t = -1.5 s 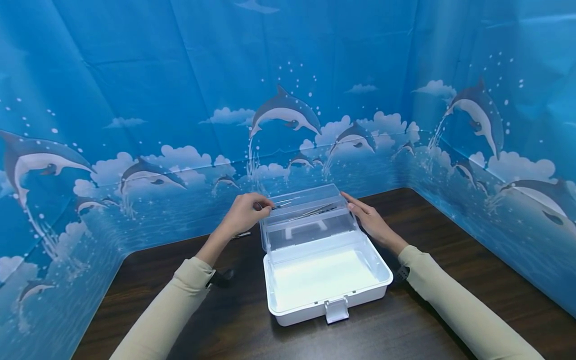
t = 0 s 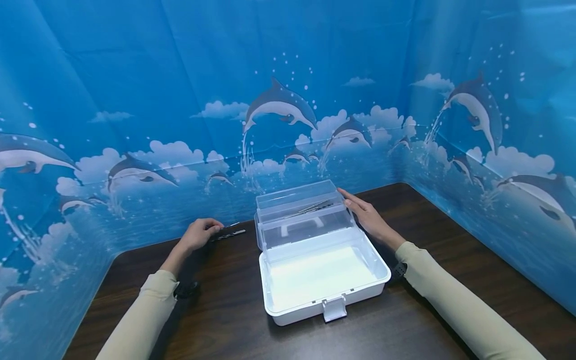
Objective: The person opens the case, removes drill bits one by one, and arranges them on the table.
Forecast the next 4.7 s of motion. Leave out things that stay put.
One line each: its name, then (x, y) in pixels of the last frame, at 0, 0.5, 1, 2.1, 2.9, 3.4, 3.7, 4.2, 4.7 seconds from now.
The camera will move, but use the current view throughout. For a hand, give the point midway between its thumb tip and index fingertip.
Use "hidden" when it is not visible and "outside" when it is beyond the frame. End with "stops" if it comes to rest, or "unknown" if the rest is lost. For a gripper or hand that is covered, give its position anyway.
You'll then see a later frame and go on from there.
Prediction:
left hand: (214, 226) (217, 229) (218, 229) (249, 192) (281, 208) (286, 215) (284, 216) (282, 217) (279, 214)

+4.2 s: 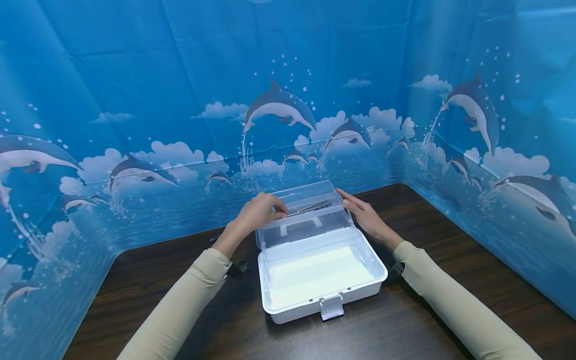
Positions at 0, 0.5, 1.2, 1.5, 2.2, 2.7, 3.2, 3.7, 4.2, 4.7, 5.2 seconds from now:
long thin metal drill bit: (302, 210) (302, 208) (290, 203) (283, 200) (244, 201) (226, 220) (224, 229) stops
left hand: (280, 217) (278, 214) (265, 206) (257, 204) (220, 205) (206, 223) (206, 231) (206, 233) (207, 224) (230, 202) (265, 194)

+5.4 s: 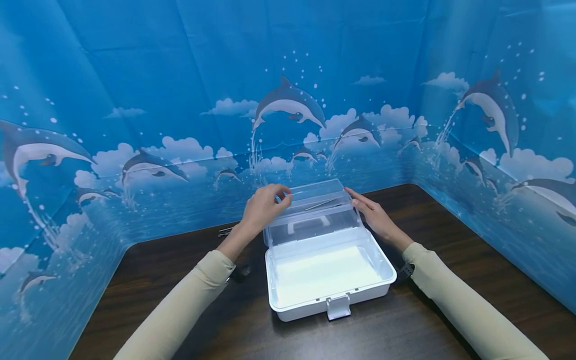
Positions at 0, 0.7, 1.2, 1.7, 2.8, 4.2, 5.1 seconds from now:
thin silver drill bit: (320, 205) (321, 204) (321, 204) (305, 198) (234, 224) stops
left hand: (286, 195) (305, 208) (304, 208) (284, 202) (218, 224) (303, 194) (312, 207)

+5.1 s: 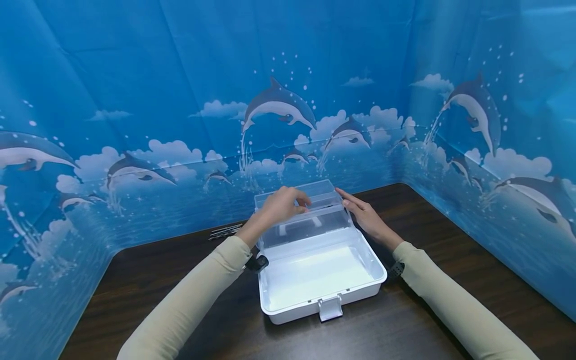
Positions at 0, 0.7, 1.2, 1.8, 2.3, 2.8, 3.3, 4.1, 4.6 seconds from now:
dark spiral drill bit: (318, 209) (318, 209) (318, 209) (317, 209) (310, 205) (300, 205) (274, 191) (230, 213) (227, 224)
left hand: (303, 209) (303, 211) (303, 212) (300, 211) (295, 208) (285, 206) (258, 195) (217, 214) (212, 224)

